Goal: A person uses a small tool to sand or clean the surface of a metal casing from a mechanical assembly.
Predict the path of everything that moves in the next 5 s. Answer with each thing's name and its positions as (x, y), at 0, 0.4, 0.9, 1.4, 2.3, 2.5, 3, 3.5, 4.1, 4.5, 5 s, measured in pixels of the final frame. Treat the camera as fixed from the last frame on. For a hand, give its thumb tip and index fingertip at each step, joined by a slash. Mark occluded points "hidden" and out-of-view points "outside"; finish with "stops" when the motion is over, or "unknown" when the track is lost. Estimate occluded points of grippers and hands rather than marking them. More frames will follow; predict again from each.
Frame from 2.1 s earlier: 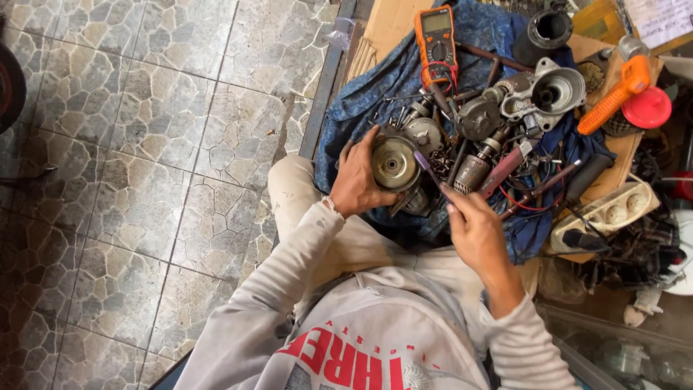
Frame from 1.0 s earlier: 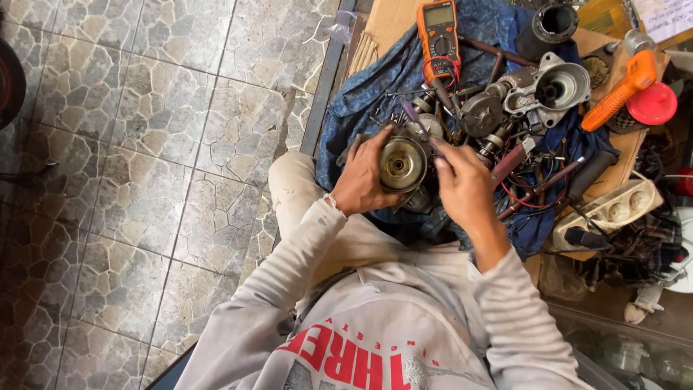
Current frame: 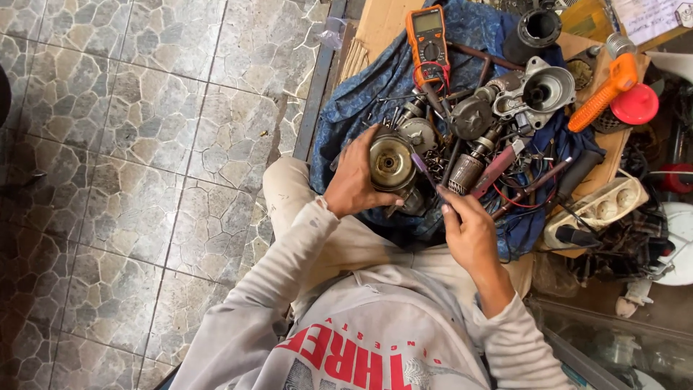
round metal motor casing: (390, 165) (399, 168) (396, 168) (392, 170) (392, 170) (395, 174) (396, 173) (393, 170) (401, 174) (401, 170) (401, 168)
purple toothbrush: (432, 181) (436, 146) (419, 151) (433, 186) (420, 160) (415, 139) (425, 164) (436, 190) (446, 186) (430, 141) (443, 187)
left hand: (402, 203)/(376, 124) (401, 199)/(383, 130) (409, 199)/(382, 139) (402, 210)/(380, 127) (405, 200)/(377, 136) (398, 206)/(388, 135) (404, 203)/(390, 136) (400, 212)/(377, 125) (409, 212)/(389, 134) (410, 203)/(387, 138) (409, 206)/(388, 132)
right hand: (443, 211)/(437, 190) (445, 172)/(439, 151) (436, 174)/(423, 158) (443, 215)/(437, 194) (434, 185)/(422, 166) (429, 165)/(422, 145) (435, 187)/(425, 168) (446, 219)/(441, 199) (459, 211)/(451, 189) (442, 167)/(434, 149) (452, 214)/(446, 190)

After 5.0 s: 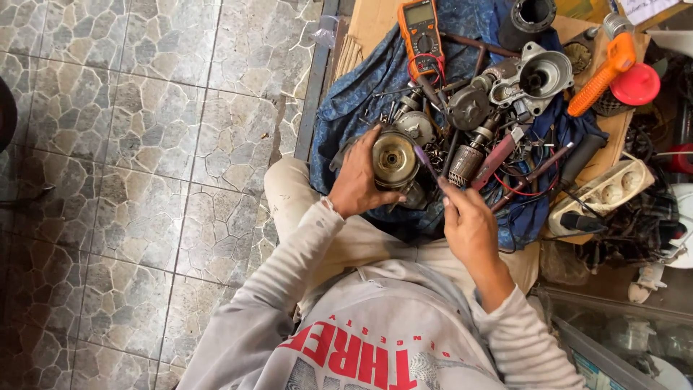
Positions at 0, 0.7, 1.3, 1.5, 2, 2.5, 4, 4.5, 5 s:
purple toothbrush: (436, 177) (425, 169) (443, 171) (413, 150) (434, 175) (452, 125) (427, 151) stops
dark red utility knife: (497, 157) (497, 157) (497, 157) (497, 157) (497, 157) (497, 157) (453, 194) (430, 194) (426, 194)
left hand: (404, 199)/(377, 126) (406, 188)/(370, 127) (414, 192)/(371, 127) (410, 184)/(374, 126) (397, 192)/(380, 126) (400, 190)/(370, 126) (391, 189)/(393, 118) (394, 140)/(395, 104) (409, 147)/(410, 121)
right hand: (447, 204)/(439, 180) (442, 194)/(434, 174) (462, 196)/(452, 179) (437, 173)/(426, 156) (449, 197)/(439, 179) (458, 154)/(455, 126) (436, 190)/(459, 160) (433, 194)/(430, 172) (433, 206)/(436, 180)

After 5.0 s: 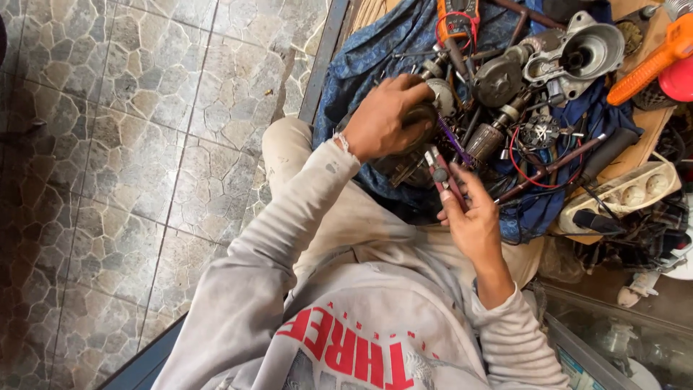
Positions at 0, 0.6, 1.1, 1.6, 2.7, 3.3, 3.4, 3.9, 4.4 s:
dark red utility knife: (446, 182) (444, 186) (447, 187) (444, 187) (452, 181) (477, 159) (480, 148) (479, 141) (481, 130)
right hand: (445, 194)/(452, 166) (438, 201)/(441, 174) (444, 203)/(447, 176) (440, 200)/(442, 175) (447, 195)/(450, 168) (468, 169)/(469, 148) (478, 157)/(472, 134) (488, 145)/(472, 128) (491, 142)/(469, 121)

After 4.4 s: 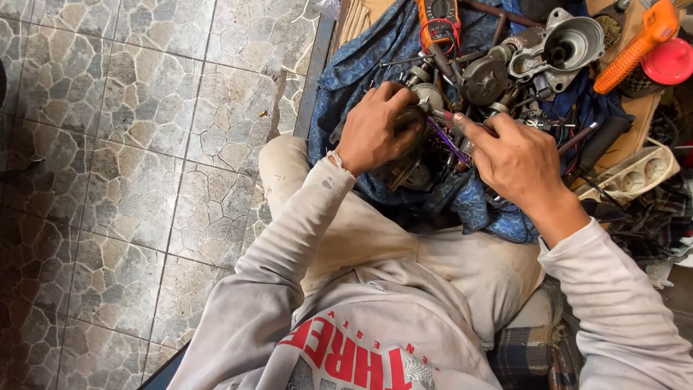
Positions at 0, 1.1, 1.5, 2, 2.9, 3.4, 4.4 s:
dark red utility knife: (460, 124) (460, 147) (455, 162) (436, 186) (434, 184) (435, 188) (440, 181)
left hand: (416, 128)/(414, 103) (417, 128)/(414, 103) (416, 128)/(413, 102) (414, 129)/(412, 100) (409, 124)/(406, 99) (402, 128)/(387, 100) (401, 138)/(386, 91)
right hand: (479, 139)/(455, 120) (470, 159)/(454, 141) (462, 171)/(450, 152) (438, 195)/(430, 173) (433, 195)/(431, 172) (432, 199)/(431, 176) (438, 189)/(439, 162)

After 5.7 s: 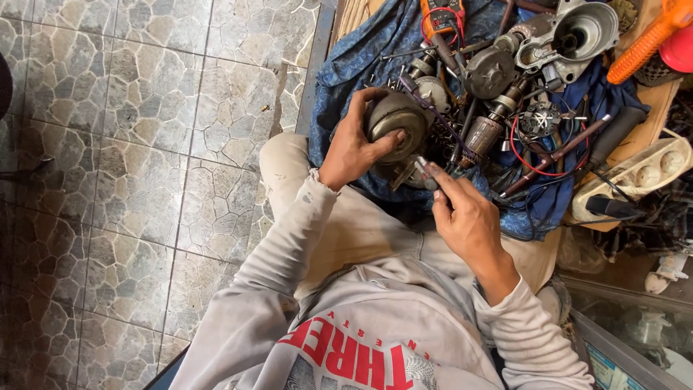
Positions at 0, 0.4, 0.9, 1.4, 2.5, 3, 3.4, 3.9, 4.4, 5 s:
left hand: (404, 132)/(385, 89) (405, 133)/(386, 90) (406, 132)/(386, 89) (406, 131)/(386, 86) (404, 130)/(385, 86) (404, 132)/(385, 88) (405, 133)/(385, 88) (403, 130)/(382, 85) (401, 132)/(371, 95) (410, 134)/(390, 84)

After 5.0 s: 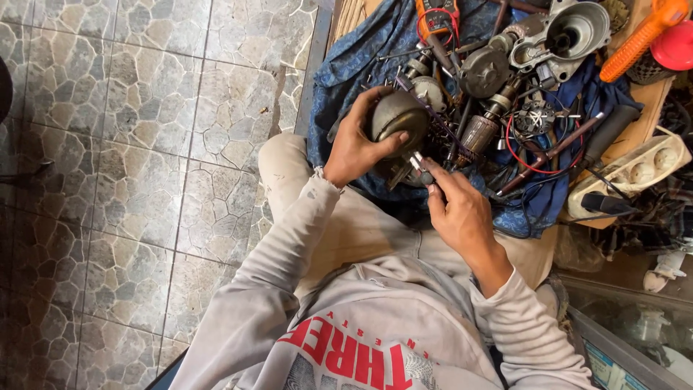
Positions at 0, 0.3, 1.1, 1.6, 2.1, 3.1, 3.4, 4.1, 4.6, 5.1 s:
left hand: (408, 134)/(389, 85) (402, 119)/(381, 77) (404, 122)/(384, 79) (402, 121)/(381, 78) (403, 122)/(380, 78) (402, 114)/(378, 84) (405, 116)/(378, 86) (406, 118)/(377, 87) (405, 118)/(376, 88) (418, 127)/(390, 80)

